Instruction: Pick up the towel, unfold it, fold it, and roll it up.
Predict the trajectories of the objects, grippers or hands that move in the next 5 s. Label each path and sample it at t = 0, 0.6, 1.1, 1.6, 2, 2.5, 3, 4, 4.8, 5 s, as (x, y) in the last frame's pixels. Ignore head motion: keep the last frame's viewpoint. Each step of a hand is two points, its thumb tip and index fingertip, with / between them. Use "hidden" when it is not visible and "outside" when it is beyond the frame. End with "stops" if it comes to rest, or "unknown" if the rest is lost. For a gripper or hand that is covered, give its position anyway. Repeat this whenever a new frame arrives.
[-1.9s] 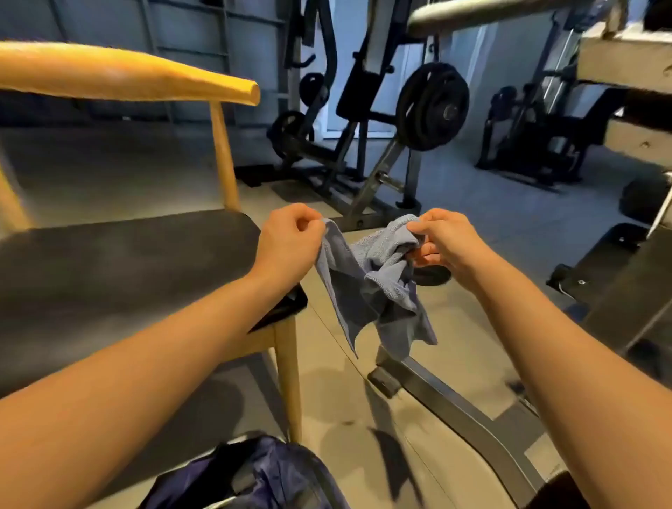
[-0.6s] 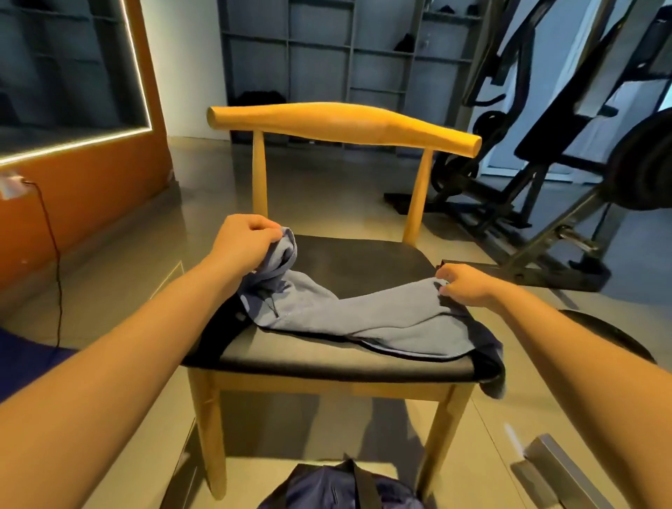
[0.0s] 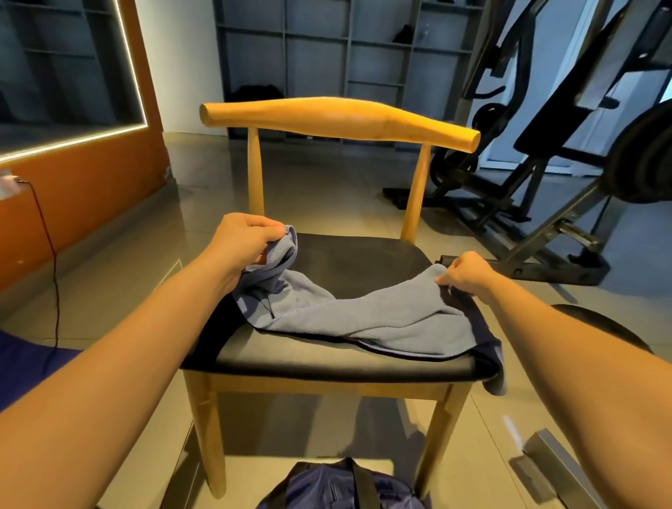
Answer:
light blue towel: (357, 312) (337, 286) (325, 312) (332, 310) (350, 307) (352, 306) (348, 302) (363, 307) (387, 346) (389, 345)
left hand: (284, 228)/(288, 229) (228, 156)/(230, 151) (257, 182)/(265, 183) (339, 226)/(343, 231) (367, 253)/(373, 251) (384, 255)/(384, 264) (392, 244)/(392, 246) (308, 333)/(295, 328) (371, 287)/(364, 285) (356, 279)/(360, 278)
right hand: (434, 282)/(448, 285) (430, 137)/(435, 134) (410, 161)/(413, 171) (420, 225)/(408, 216) (407, 233)/(411, 238) (409, 245)/(416, 274) (397, 247)/(401, 268) (442, 284)/(440, 277) (510, 335)/(494, 332) (515, 334)/(502, 332)

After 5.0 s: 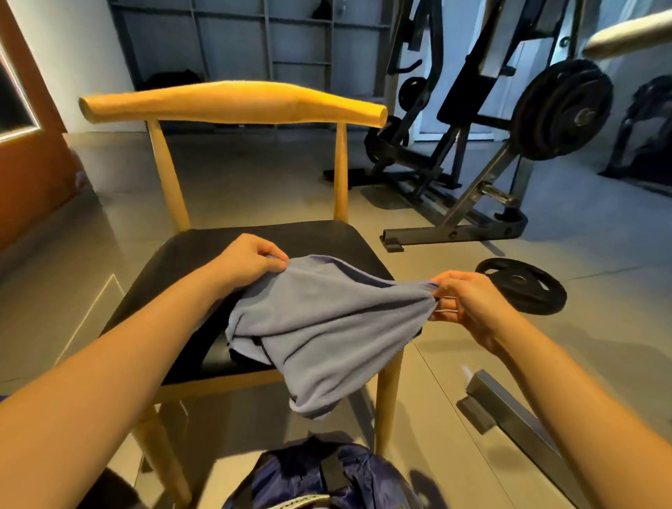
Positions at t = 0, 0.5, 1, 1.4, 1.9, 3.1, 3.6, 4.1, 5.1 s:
light blue towel: (323, 323) (327, 325) (327, 326) (328, 327) (330, 328) (323, 272) (253, 201) (263, 222) (281, 322)
left hand: (285, 266)/(288, 264) (295, 270)/(294, 271) (299, 278)/(290, 279) (300, 278)/(291, 277) (288, 267)/(295, 265) (230, 186)/(231, 189) (73, 37)/(80, 36) (3, 45)/(36, 54) (198, 232)/(200, 239)
right hand: (432, 292)/(422, 292) (425, 298)/(417, 296) (428, 298)/(419, 296) (433, 299)/(422, 299) (430, 298)/(419, 299) (418, 232)/(407, 227) (354, 64)/(347, 69) (404, 19)/(391, 23) (332, 227)/(332, 230)

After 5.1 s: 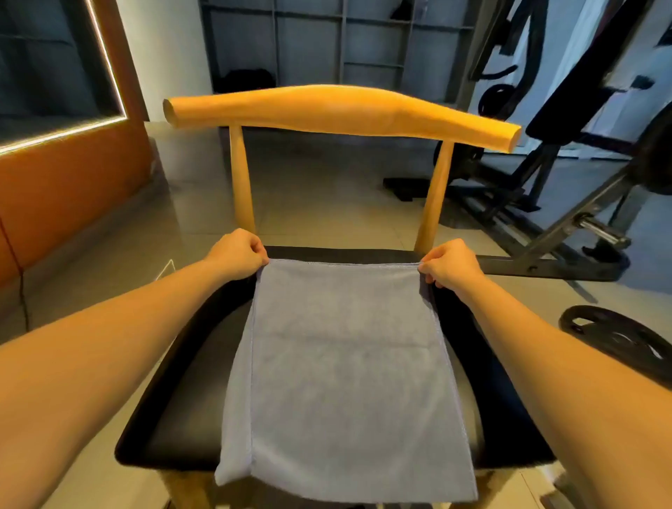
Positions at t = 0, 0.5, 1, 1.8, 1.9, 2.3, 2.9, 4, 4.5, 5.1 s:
light blue towel: (346, 378) (350, 352) (353, 359) (355, 368) (356, 369) (351, 363) (349, 359) (350, 378) (343, 372) (340, 337)
left hand: (265, 255)/(266, 264) (276, 261)/(269, 258) (279, 392)/(244, 395) (250, 407)/(248, 412) (237, 402)/(242, 404) (207, 384)/(219, 373) (192, 373)/(209, 373) (218, 429)/(231, 435) (205, 415)/(219, 422) (201, 274)/(216, 277)
right hand: (419, 267)/(419, 270) (419, 269)/(424, 271) (452, 407)/(467, 428) (470, 433)/(474, 433) (472, 433)/(476, 429) (476, 430)/(478, 424) (488, 417)/(488, 409) (484, 448)/(486, 443) (475, 444)/(468, 430) (468, 283)/(462, 293)

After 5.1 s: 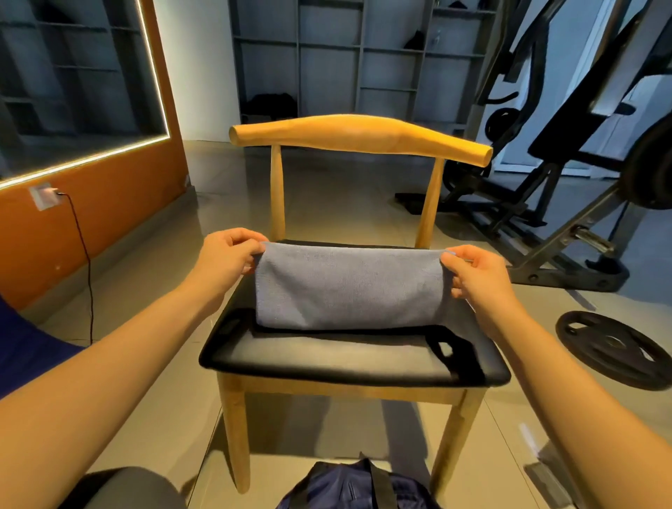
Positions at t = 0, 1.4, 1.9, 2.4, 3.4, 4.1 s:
light blue towel: (352, 288) (349, 293) (342, 272) (357, 273) (358, 297) (357, 300)
left hand: (260, 242)/(270, 244) (300, 267)/(289, 266) (288, 228)/(292, 228) (386, 311)/(364, 303) (327, 350)/(336, 335) (315, 313)/(319, 317)
right hand: (441, 254)/(437, 260) (405, 280)/(411, 278) (409, 272)/(405, 268) (409, 292)/(412, 303) (393, 342)/(394, 334) (398, 315)/(411, 334)

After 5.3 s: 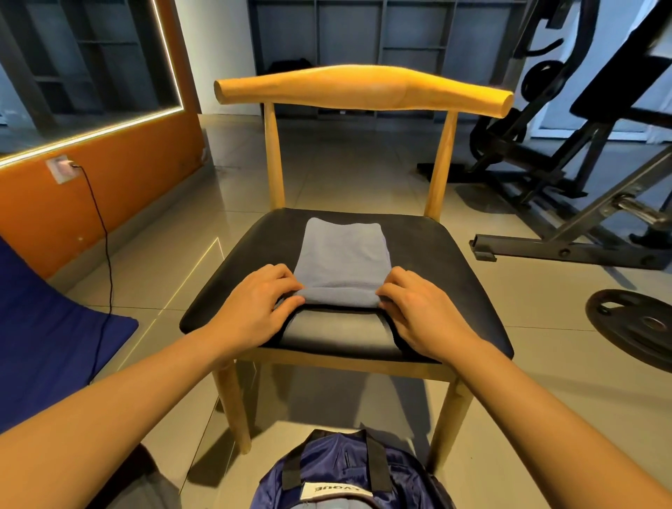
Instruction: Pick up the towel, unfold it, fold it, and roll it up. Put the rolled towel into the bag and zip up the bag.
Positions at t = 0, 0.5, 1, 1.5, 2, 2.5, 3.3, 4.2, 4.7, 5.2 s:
light blue towel: (342, 264) (346, 273) (348, 270) (349, 273) (351, 279) (350, 281) (349, 275) (361, 263) (357, 265) (360, 283)
left hand: (304, 295)/(305, 291) (306, 284)/(295, 287) (313, 287)/(309, 288) (312, 270)/(308, 275) (318, 285)/(311, 290) (322, 265)/(311, 272) (321, 250)/(320, 266) (345, 242)/(347, 255) (356, 252)/(331, 269) (353, 247)/(342, 258)
right hand: (378, 303)/(379, 298) (382, 294)/(389, 300) (377, 300)/(385, 303) (379, 282)/(387, 287) (381, 294)/(393, 301) (380, 275)/(390, 283) (373, 275)/(372, 268) (381, 251)/(376, 252) (384, 253)/(378, 254) (380, 278)/(380, 280)

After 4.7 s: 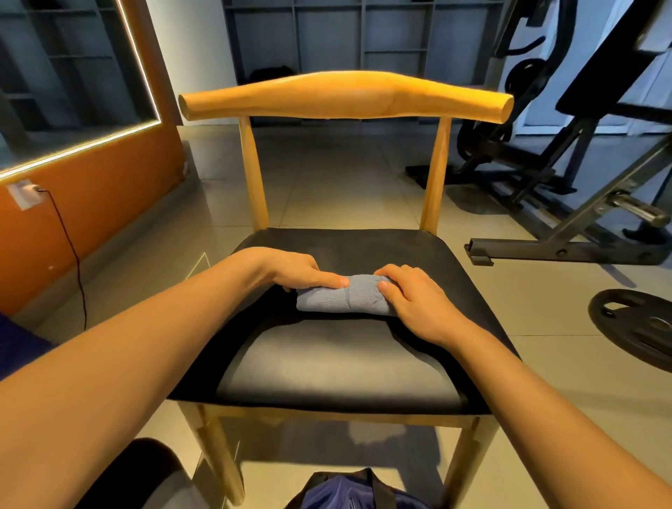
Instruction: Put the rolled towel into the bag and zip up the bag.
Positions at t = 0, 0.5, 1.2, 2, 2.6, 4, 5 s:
light blue towel: (352, 295) (354, 325) outside outside outside outside outside
navy blue duffel bag: (352, 493) (352, 493) (352, 493) outside outside outside outside
left hand: (349, 282)/(322, 299) (345, 282)/(334, 293) outside/(368, 508) outside outside outside outside
right hand: (381, 281)/(374, 281) (380, 317)/(379, 319) outside outside outside outside outside

